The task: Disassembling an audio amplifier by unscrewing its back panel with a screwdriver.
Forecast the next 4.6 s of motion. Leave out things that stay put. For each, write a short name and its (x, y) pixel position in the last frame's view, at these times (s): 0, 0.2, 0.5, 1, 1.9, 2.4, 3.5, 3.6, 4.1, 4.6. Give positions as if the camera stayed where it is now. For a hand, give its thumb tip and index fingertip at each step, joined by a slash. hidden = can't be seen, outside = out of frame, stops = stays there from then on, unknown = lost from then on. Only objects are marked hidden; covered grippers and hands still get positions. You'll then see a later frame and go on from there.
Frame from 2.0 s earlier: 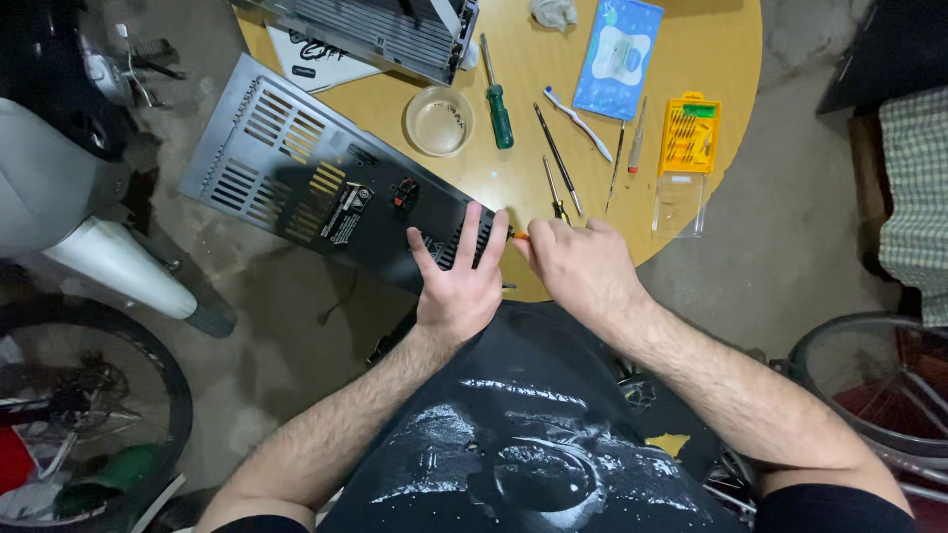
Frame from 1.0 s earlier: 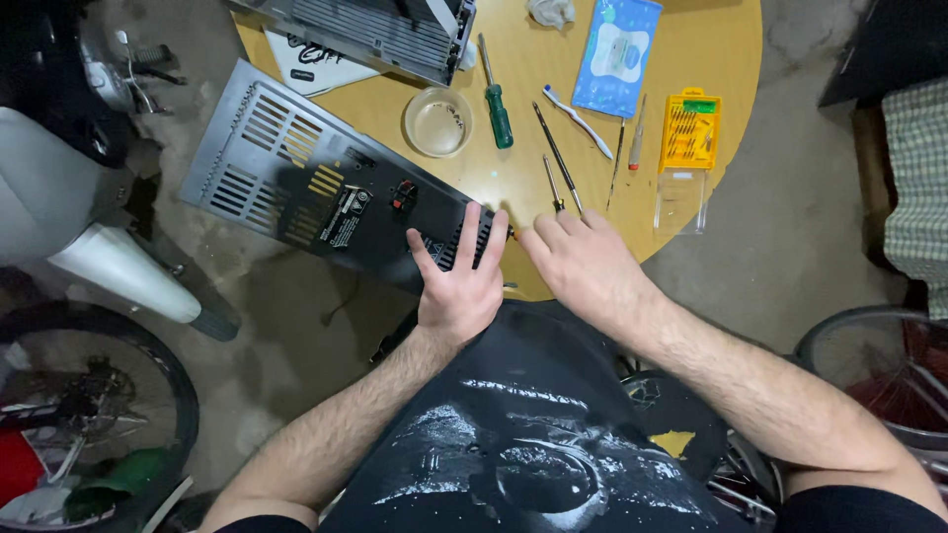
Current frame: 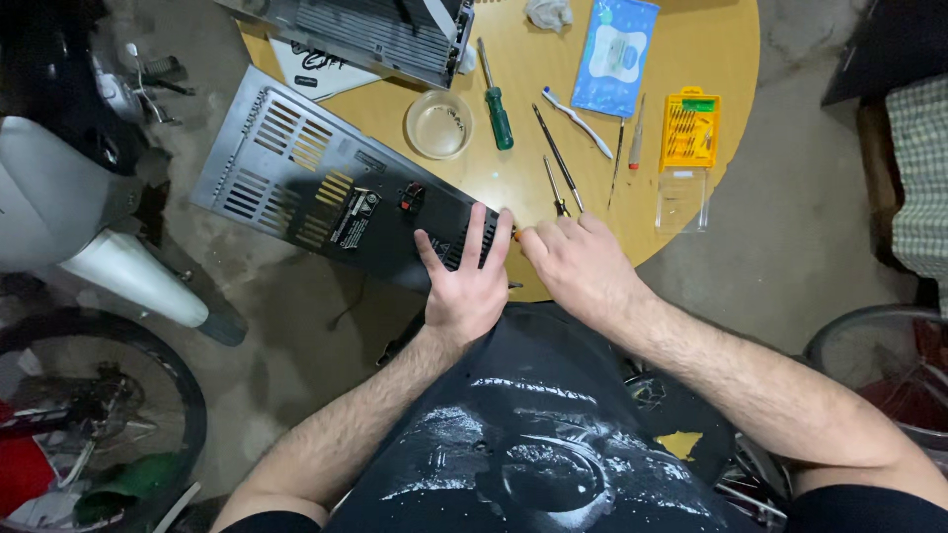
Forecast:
dark grey amplifier case: (344, 187) (343, 187) (346, 187) (344, 188) (363, 184) (397, 188) (385, 182) (385, 181) (376, 190) (365, 189)
orange and red screwdriver: (518, 234) (527, 236) (521, 232) (518, 229) (545, 252) (693, 239) (731, 201) (742, 200) (741, 181) (658, 219)
left hand: (490, 254)/(494, 246) (485, 254)/(487, 255) (489, 253)/(490, 256) (486, 252)/(487, 254) (505, 254)/(497, 238) (523, 247)/(515, 256) (523, 246)/(510, 257) (523, 246)/(511, 257) (519, 251)/(519, 242) (502, 251)/(503, 248)
right hand: (534, 248)/(538, 248) (533, 247)/(546, 247) (532, 238)/(540, 245) (531, 241)/(536, 242) (546, 259)/(547, 259) (673, 240)/(673, 234) (701, 188)/(700, 190) (708, 185)/(707, 187) (694, 167)/(699, 173) (611, 218)/(619, 208)

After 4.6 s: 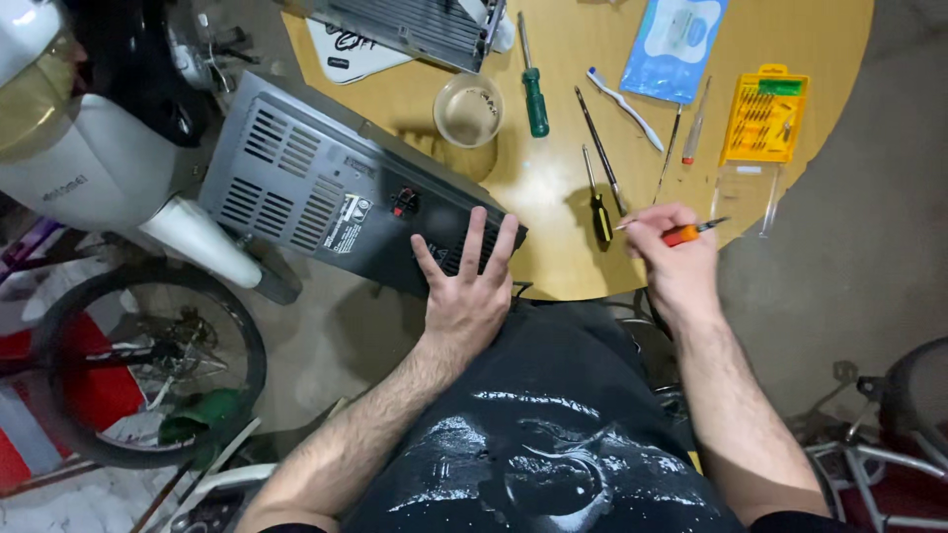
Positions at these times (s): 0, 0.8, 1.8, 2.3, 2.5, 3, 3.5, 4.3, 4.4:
dark grey amplifier case: (355, 192) (368, 207) (379, 213) (385, 222) (382, 219) (379, 220) (386, 221) stops
orange and red screwdriver: (683, 234) (589, 282) (564, 303) (556, 311) (537, 328) (515, 322) (497, 326) (496, 319) (492, 325)
left hand: (495, 261)/(498, 258) (470, 319)/(522, 235) (449, 309)/(510, 227) (458, 308)/(516, 230) (457, 307)/(512, 229) (461, 297)/(512, 229) (459, 297)/(519, 235) stops
right hand: (629, 228)/(640, 218) (542, 286)/(550, 274) (518, 292)/(523, 285) (517, 301)/(521, 296) (505, 313)/(506, 317) (498, 306)/(493, 312) stops

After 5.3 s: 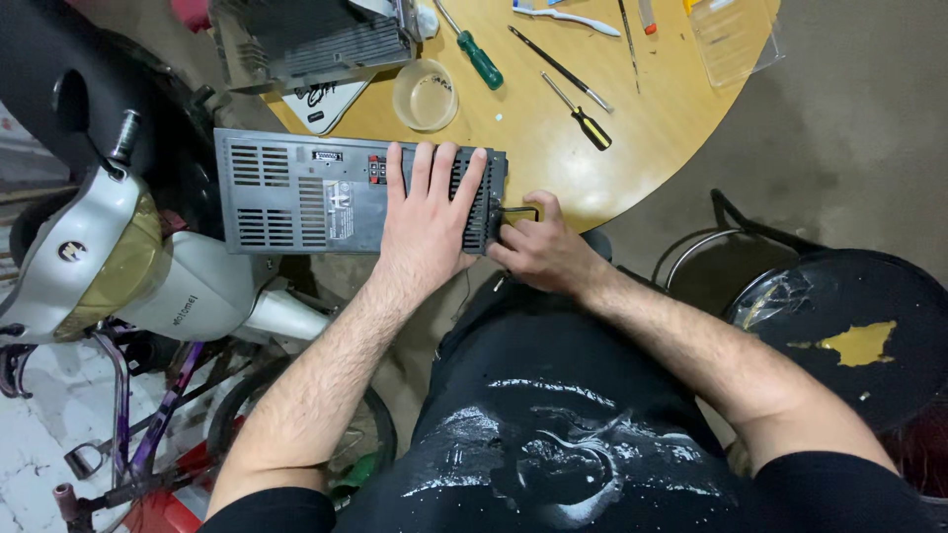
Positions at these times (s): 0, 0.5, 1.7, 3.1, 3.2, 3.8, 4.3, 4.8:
dark grey amplifier case: (360, 195) (359, 196) (341, 188) stops
left hand: (471, 249)/(480, 154) (462, 254)/(479, 156) (476, 261)/(471, 161) (475, 225)/(474, 159) (476, 226)/(474, 158) (472, 210)/(478, 159) stops
right hand: (495, 244)/(497, 244) (492, 257)/(504, 242) (511, 269)/(505, 263) (513, 262)/(515, 259) (512, 264)/(515, 257) (507, 264)/(519, 254) (518, 259)/(526, 253) (516, 266)/(526, 263)

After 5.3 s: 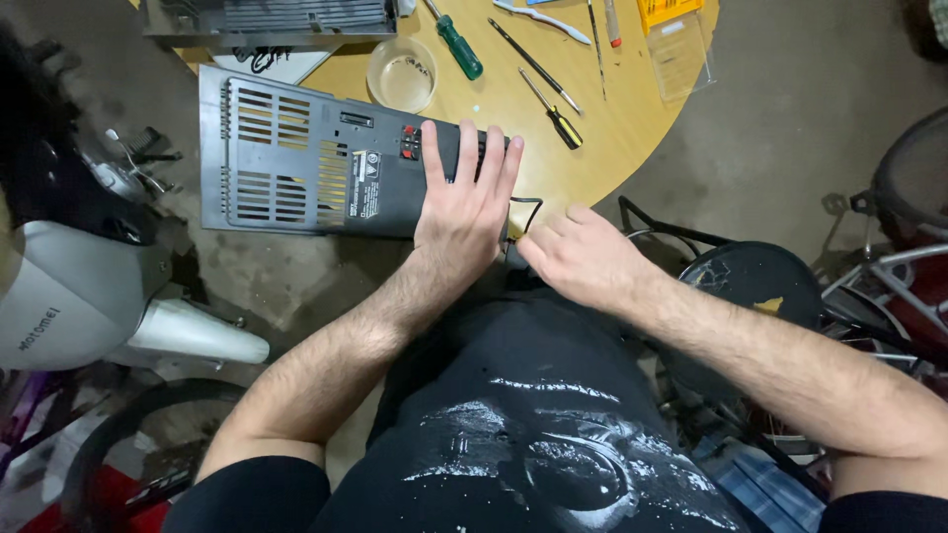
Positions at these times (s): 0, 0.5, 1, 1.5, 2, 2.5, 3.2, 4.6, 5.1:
left hand: (495, 188)/(516, 139) (492, 189)/(511, 137) (489, 215)/(508, 135) (497, 199)/(507, 132) (493, 217)/(505, 136) (496, 217)/(503, 135) (490, 214)/(502, 133) (483, 232)/(499, 137) (484, 235)/(499, 137)
right hand: (532, 249)/(543, 252) (533, 239)/(536, 237) (531, 234)/(543, 233) (525, 236)/(534, 223) (530, 249)/(533, 237) (519, 246)/(533, 238) (523, 235)/(551, 229) (520, 248)/(531, 236) (515, 250)/(532, 229)

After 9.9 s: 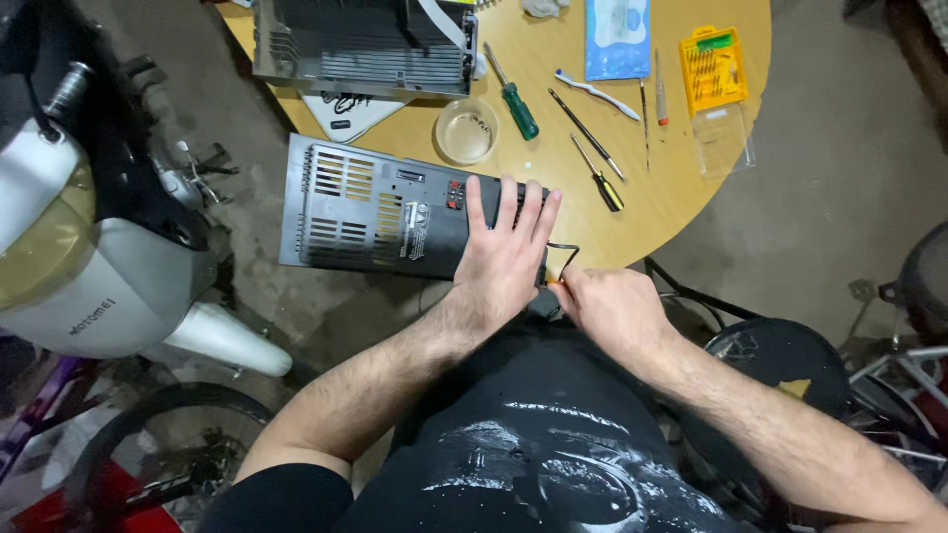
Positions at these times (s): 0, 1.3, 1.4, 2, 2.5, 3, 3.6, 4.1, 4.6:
dark grey amplifier case: (413, 212) (409, 218) (409, 219) (437, 218) (476, 211) (473, 211) (450, 229) (428, 234) (423, 227)
orange and red screwdriver: (554, 284) (607, 304) (610, 308) (661, 223) (711, 163) (674, 163) (563, 187) (520, 173) (580, 184)
clear round plastic cup: (467, 132) (467, 132) (467, 132) (467, 132) (467, 132) (467, 132) (467, 132) (479, 142) (516, 170)
left hand: (525, 289)/(552, 195) (531, 286)/(556, 197) (529, 259)/(559, 193) (550, 285)/(598, 193) (596, 242)/(610, 204) (593, 238)/(609, 203) (592, 243)/(610, 203) (588, 257)/(601, 212) (585, 255)/(584, 223)
right hand: (565, 288)/(578, 293) (604, 316)/(593, 291) (607, 318)/(603, 283) (642, 224)/(636, 225) (695, 154)/(687, 159) (665, 160)/(647, 160) (543, 189)/(531, 174) (526, 168)/(500, 166) (566, 194)/(575, 190)

